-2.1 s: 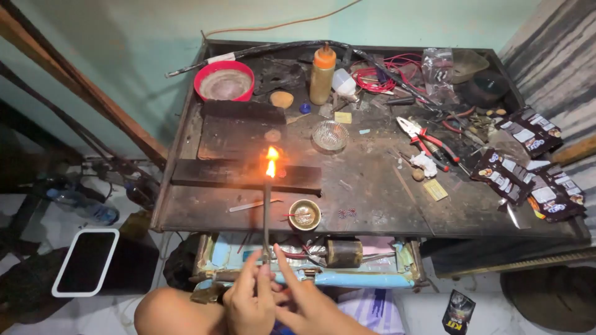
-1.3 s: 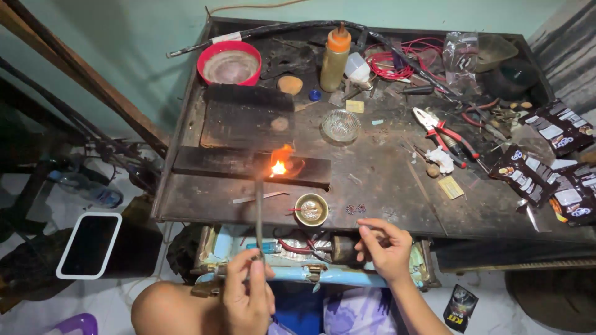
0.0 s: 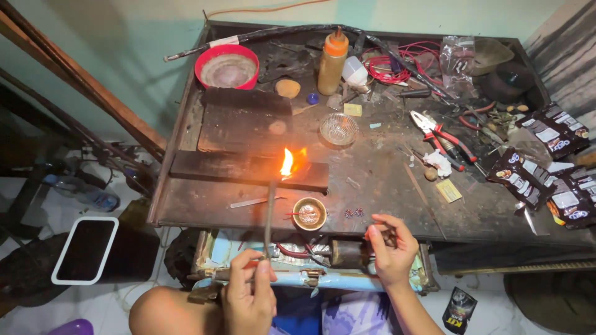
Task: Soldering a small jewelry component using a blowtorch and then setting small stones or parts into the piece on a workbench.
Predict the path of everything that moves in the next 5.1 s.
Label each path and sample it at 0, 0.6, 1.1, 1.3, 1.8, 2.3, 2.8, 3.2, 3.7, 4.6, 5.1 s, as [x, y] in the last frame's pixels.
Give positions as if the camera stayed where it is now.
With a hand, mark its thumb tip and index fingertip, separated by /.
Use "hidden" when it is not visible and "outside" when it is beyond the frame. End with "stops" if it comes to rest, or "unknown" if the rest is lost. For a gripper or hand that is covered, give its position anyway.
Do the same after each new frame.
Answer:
blowtorch with long metal neck: [268, 228] [254, 223] [258, 222] [269, 225] stops
left hand: [263, 265]/[263, 255] [250, 262]/[250, 253] [252, 261]/[255, 250] [263, 263]/[265, 253] stops

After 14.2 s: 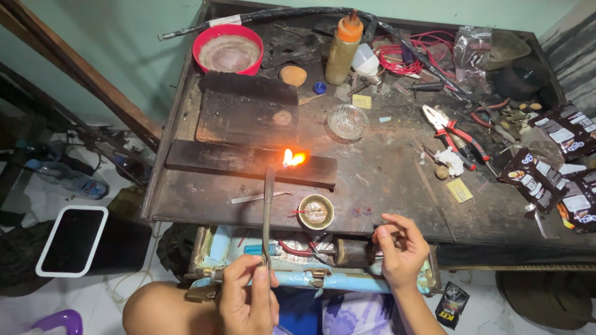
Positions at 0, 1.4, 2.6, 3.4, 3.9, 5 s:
left hand: [262, 271]/[260, 259] [264, 264]/[265, 253] [273, 267]/[275, 255] [273, 265]/[276, 252] stops

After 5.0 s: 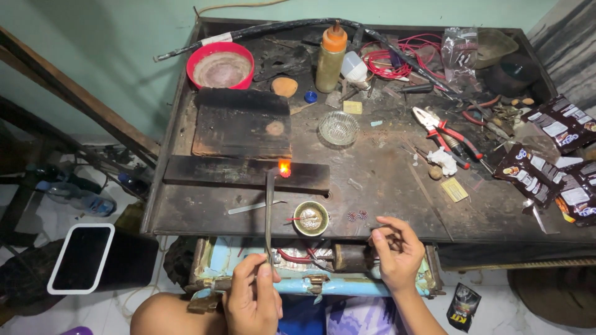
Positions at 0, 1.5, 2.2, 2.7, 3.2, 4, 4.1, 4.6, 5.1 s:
blowtorch with long metal neck: [268, 227] [257, 220] [269, 225] stops
left hand: [265, 270]/[268, 257] [251, 259]/[254, 251] [264, 266]/[267, 254] [263, 267]/[265, 256] stops

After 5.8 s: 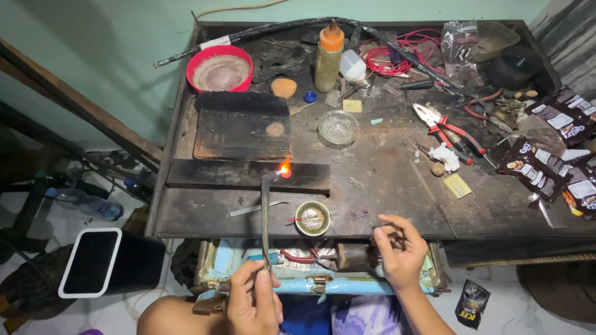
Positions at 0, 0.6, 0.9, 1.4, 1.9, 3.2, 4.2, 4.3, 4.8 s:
blowtorch with long metal neck: [264, 232] [239, 218] [244, 218] [259, 217] [273, 221] [257, 213] [153, 125] [155, 124] hidden
left hand: [263, 275]/[264, 264] [229, 253]/[232, 243] [235, 250]/[237, 240] [250, 252]/[255, 241] [263, 260]/[268, 247] [246, 247]/[251, 237] [146, 165]/[127, 162] [148, 165]/[140, 170] [104, 187]/[92, 177]
right hand: [379, 230]/[381, 219] [377, 230]/[379, 219] [377, 230]/[379, 219] [378, 230]/[380, 220] [378, 230]/[380, 220] [377, 231]/[380, 220] [375, 230]/[377, 220] [375, 230]/[378, 219] [360, 241]/[358, 244]

